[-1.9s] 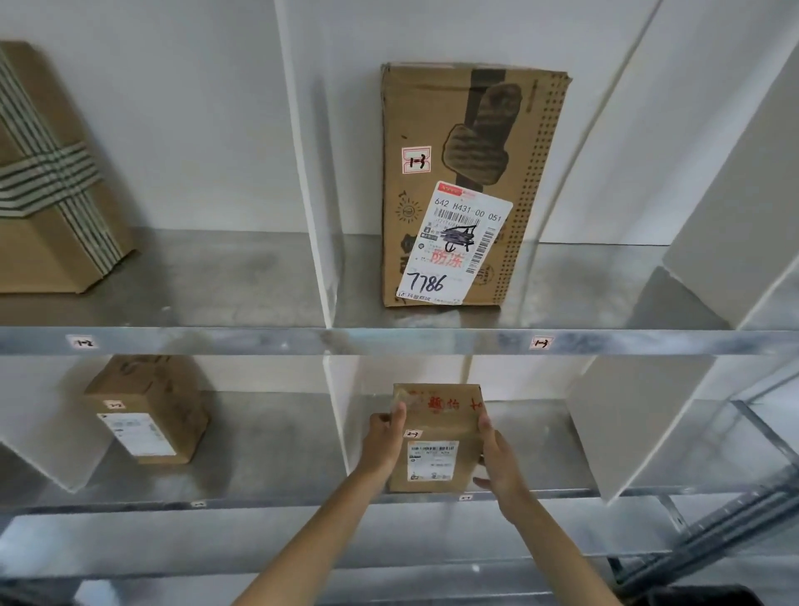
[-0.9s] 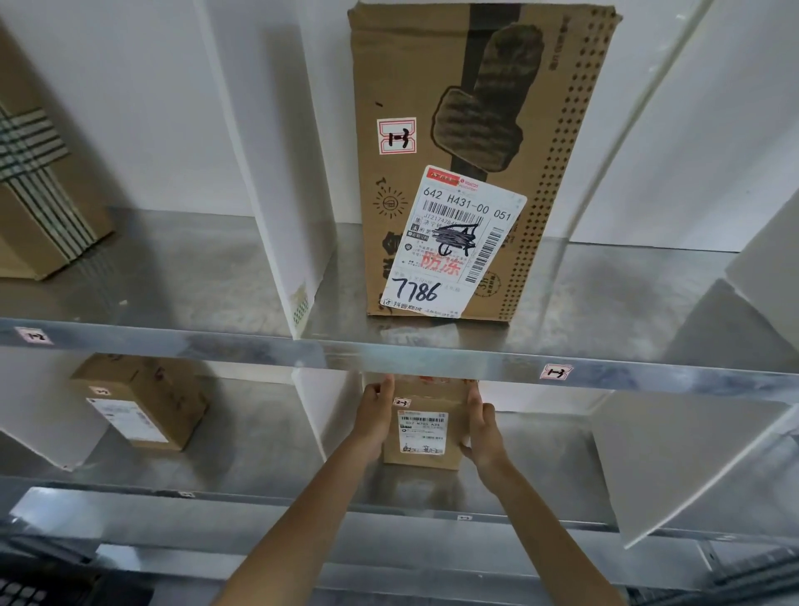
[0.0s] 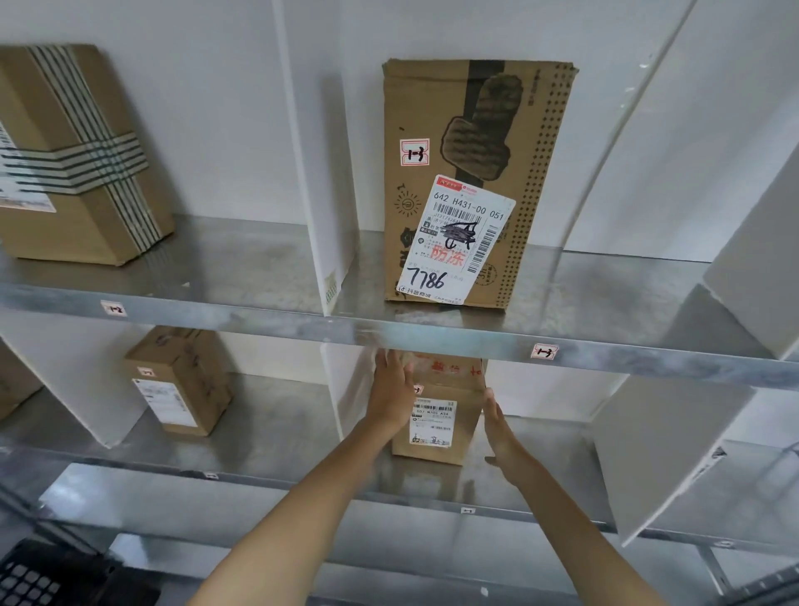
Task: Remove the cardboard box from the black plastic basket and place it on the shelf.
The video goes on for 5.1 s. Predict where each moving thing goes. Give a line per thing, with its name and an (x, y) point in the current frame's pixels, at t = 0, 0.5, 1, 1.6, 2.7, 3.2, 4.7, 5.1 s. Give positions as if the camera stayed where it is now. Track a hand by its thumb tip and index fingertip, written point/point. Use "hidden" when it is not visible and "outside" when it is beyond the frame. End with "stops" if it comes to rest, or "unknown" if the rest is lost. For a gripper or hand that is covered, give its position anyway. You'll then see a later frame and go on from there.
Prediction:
left hand: (406, 364)/(400, 358) (405, 423)/(387, 396) (324, 509)/(334, 518) outside outside outside outside unknown
right hand: (491, 387)/(486, 393) (453, 456)/(442, 467) (372, 509)/(364, 525) outside outside outside outside outside

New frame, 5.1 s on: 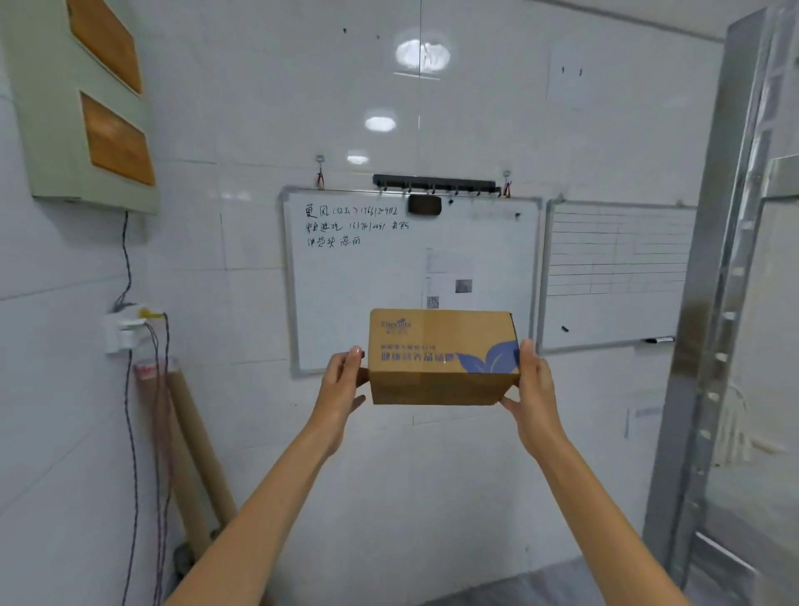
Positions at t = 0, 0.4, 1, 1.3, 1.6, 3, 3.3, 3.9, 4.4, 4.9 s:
cardboard box with blue tape and leaf print: (443, 357) (444, 387) (465, 389) (472, 417) (478, 398) hidden hidden hidden hidden hidden
left hand: (354, 348)/(367, 357) (364, 357)/(382, 350) (389, 373)/(392, 360) (398, 383)/(402, 371) (433, 403)/(417, 401) outside unknown
right hand: (522, 340)/(507, 355) (531, 363)/(511, 376) (537, 377)/(540, 372) (541, 395)/(528, 388) (530, 405)/(536, 404) unknown

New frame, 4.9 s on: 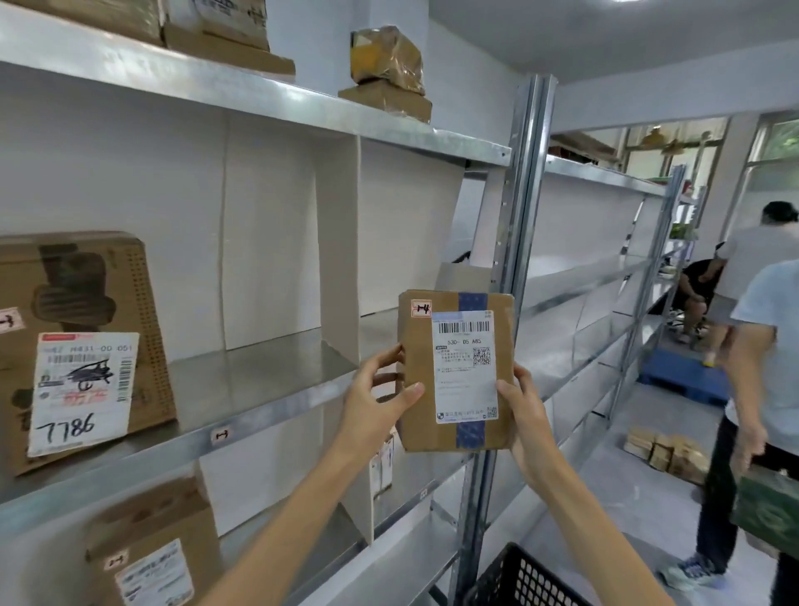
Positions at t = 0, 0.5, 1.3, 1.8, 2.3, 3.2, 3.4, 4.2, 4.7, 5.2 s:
cardboard box with blue tape and leaf print: (456, 371) (445, 304) (408, 295) (387, 289) (384, 287) (407, 285) (407, 285) hidden hidden hidden
left hand: (423, 382)/(401, 344) (423, 315)/(405, 283) (395, 309)/(384, 287) (373, 306)/(360, 284) (374, 300)/(354, 283) (339, 333)/(348, 328) (221, 380)/(237, 364) unknown
right hand: (485, 378)/(494, 361) (475, 308)/(468, 297) (426, 301)/(421, 293) (404, 294)/(402, 286) (404, 290)/(398, 281) (387, 288)/(375, 279) (321, 308)/(300, 306) unknown

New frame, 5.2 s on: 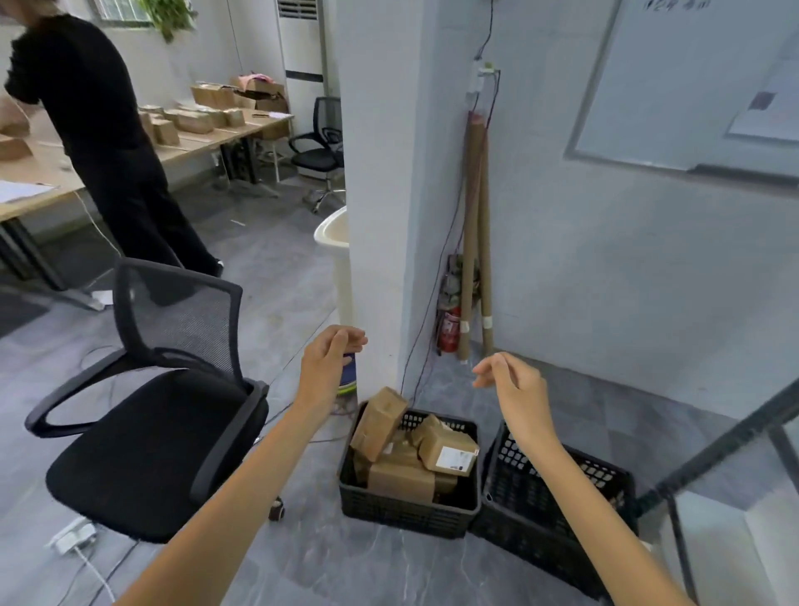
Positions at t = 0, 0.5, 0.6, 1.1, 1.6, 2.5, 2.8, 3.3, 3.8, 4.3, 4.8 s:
cardboard box with red lettering and white label: (378, 422) (378, 422) (378, 422) (378, 422) (384, 418) (421, 300) (449, 255) (473, 233) (472, 209) (515, 188) (562, 185)
left hand: (342, 333)/(363, 338) (344, 325)/(356, 326) (347, 327)/(357, 327) (353, 352)/(358, 352) (376, 407)/(368, 400) (420, 296)/(396, 288) (458, 252)/(418, 230) (445, 228)/(427, 215) (442, 210)/(434, 213) (478, 197)/(462, 192) (547, 214)/(546, 200)
right hand: (495, 355)/(475, 375) (446, 343)/(434, 347) (441, 343)/(432, 346) (417, 373)/(415, 379) (396, 410)/(399, 418) (456, 307)/(448, 306) (497, 278)/(483, 273) (530, 261)/(508, 255) (549, 208)/(529, 216) (560, 174)/(575, 176) (621, 209)/(642, 220)

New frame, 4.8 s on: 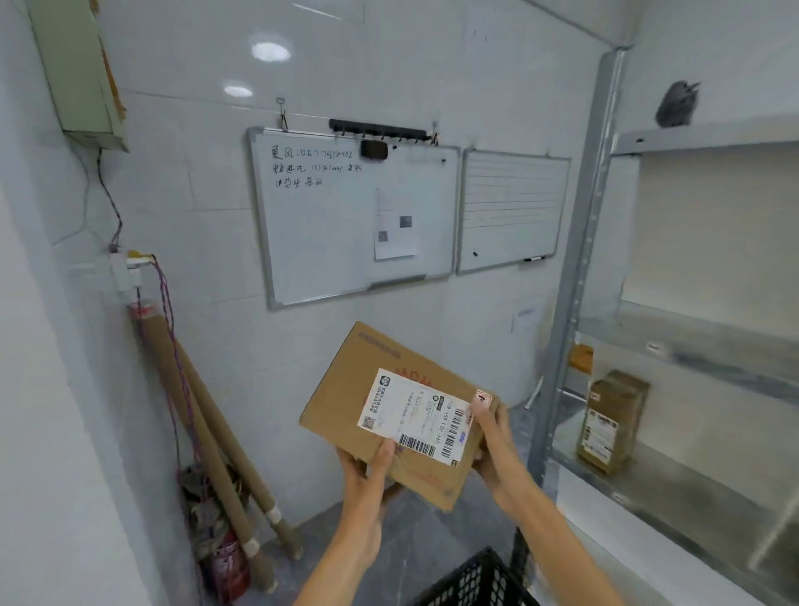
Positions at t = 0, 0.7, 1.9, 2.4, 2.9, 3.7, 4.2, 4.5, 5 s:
cardboard box with red lettering and white label: (402, 414) (672, 356) (664, 279) (651, 274) (650, 272) (659, 282) stops
left hand: (395, 447)/(362, 417) (613, 355)/(610, 342) (626, 278)/(627, 274) (618, 278)/(623, 273) (617, 278)/(615, 271) (488, 418)/(489, 409) outside outside outside
right hand: (463, 405)/(468, 396) (751, 419)/(729, 405) (691, 319)/(704, 301) (667, 320)/(681, 304) (668, 319)/(681, 304) (575, 421)/(563, 422) (440, 604)/outside outside outside

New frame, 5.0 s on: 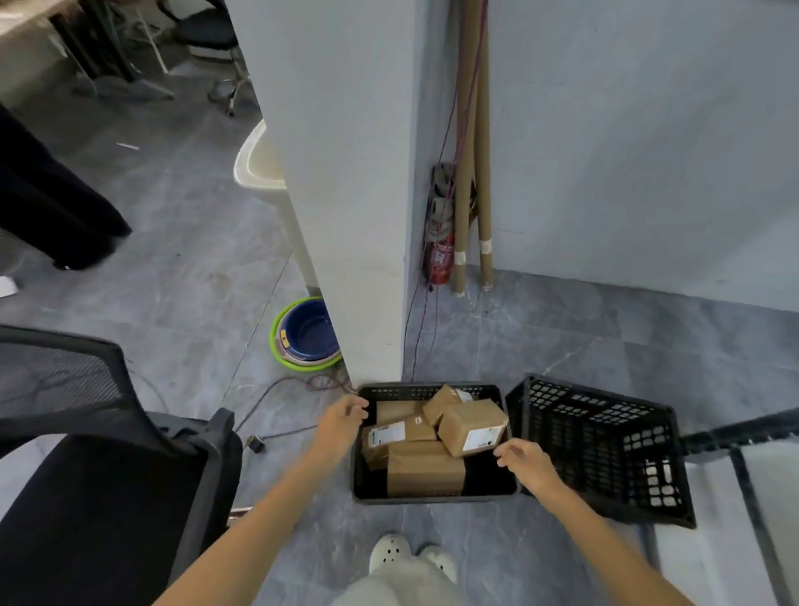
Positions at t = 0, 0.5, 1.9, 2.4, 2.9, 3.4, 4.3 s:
long brown cardboard box: (426, 470) (426, 470) (603, 245) outside outside outside outside
left hand: (357, 407)/(367, 408) (373, 457)/(376, 454) (476, 237)/(486, 193) (613, 16)/(604, 69) (692, 12)/(665, 2) outside outside
right hand: (504, 451)/(492, 459) (472, 470)/(473, 465) (761, 225)/(717, 258) outside outside outside unknown

